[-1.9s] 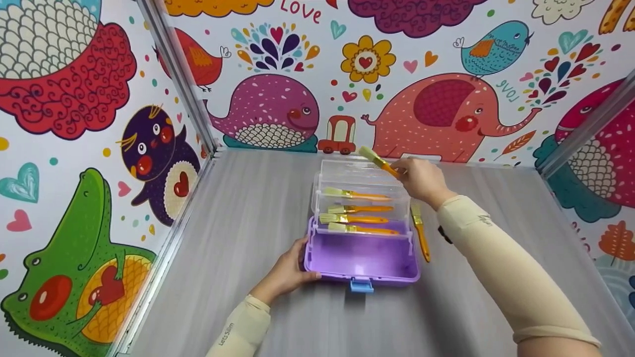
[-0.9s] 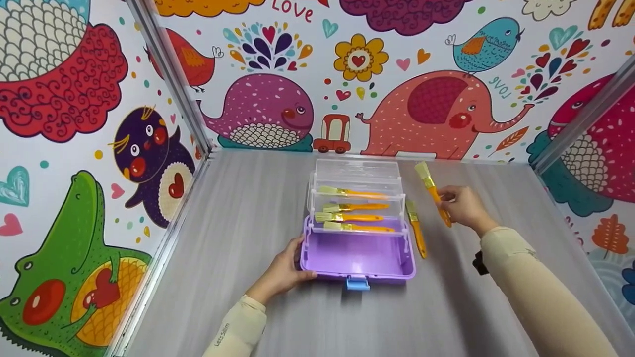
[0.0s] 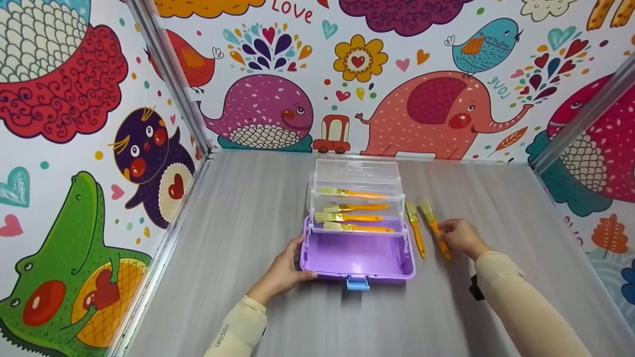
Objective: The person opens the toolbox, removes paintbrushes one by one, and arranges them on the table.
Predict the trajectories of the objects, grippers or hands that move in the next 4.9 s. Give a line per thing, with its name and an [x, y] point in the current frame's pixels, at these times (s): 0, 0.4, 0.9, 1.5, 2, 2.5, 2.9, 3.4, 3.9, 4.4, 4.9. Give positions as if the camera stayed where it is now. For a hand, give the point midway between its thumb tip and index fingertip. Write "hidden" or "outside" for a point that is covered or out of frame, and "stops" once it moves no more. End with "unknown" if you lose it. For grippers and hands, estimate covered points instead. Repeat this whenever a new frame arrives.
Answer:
right hand: [437, 238] [435, 239] [431, 239] [431, 241] [433, 243] [433, 244] [433, 243] [440, 238] [432, 198] [389, 182] [369, 187]

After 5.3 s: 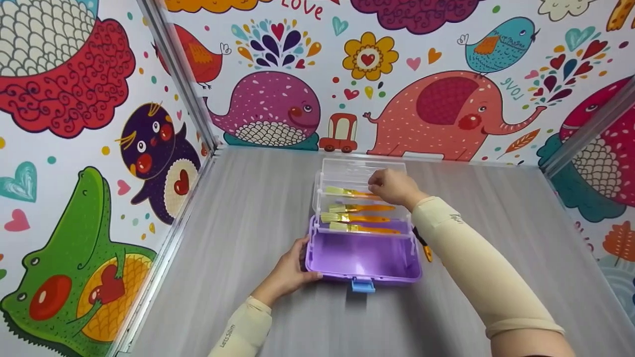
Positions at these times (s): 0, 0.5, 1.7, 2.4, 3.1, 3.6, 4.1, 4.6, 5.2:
orange-handled paintbrush: [358, 193] [359, 193] [360, 193] [359, 193] [362, 194] [362, 193] [368, 178] [390, 174] [406, 178]
right hand: [370, 191] [367, 194] [368, 198] [368, 199] [370, 199] [369, 200] [375, 186] [395, 183] [414, 188]

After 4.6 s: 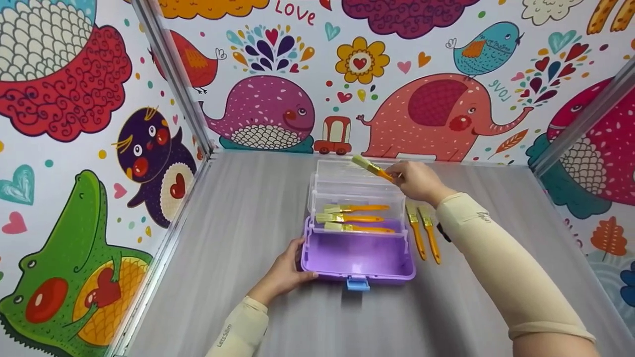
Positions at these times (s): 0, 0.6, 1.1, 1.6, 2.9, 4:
orange-handled paintbrush: [383, 174] [404, 178] [431, 188] [448, 201] [449, 230] [445, 229]
right hand: [389, 183] [407, 187] [431, 200] [447, 215] [448, 242] [446, 243]

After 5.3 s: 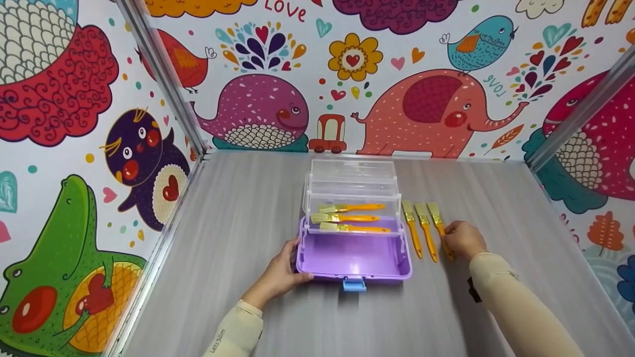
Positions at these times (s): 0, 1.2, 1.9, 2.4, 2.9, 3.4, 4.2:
orange-handled paintbrush: [440, 230] [432, 219] stops
right hand: [444, 242] [439, 213] [375, 214] [362, 227] [362, 232] stops

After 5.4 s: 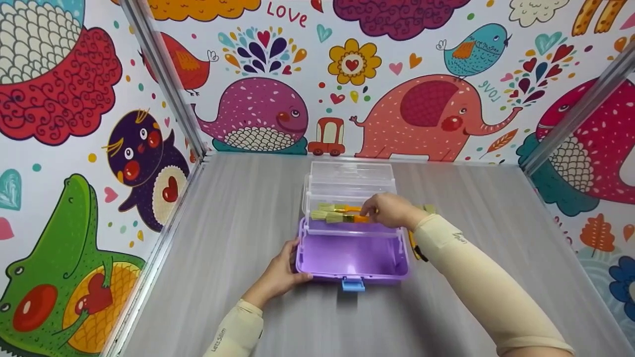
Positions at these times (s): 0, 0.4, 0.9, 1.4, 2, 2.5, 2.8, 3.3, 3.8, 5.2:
orange-handled paintbrush: [359, 218] [369, 210] [411, 200] [444, 209] [463, 223] [463, 230] [459, 233] stops
right hand: [368, 221] [379, 215] [418, 209] [447, 218] [462, 232] [462, 240] stops

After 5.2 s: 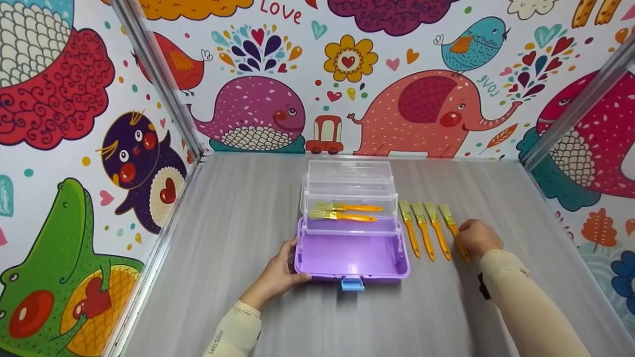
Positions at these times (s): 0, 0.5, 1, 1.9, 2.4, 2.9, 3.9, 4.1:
orange-handled paintbrush: [343, 216] [343, 216] [343, 216] [343, 216] [341, 215] [342, 219] [357, 202] [360, 201]
right hand: [461, 239] [451, 216] [412, 197] [352, 219] [351, 218] [350, 221] [362, 211] [366, 210]

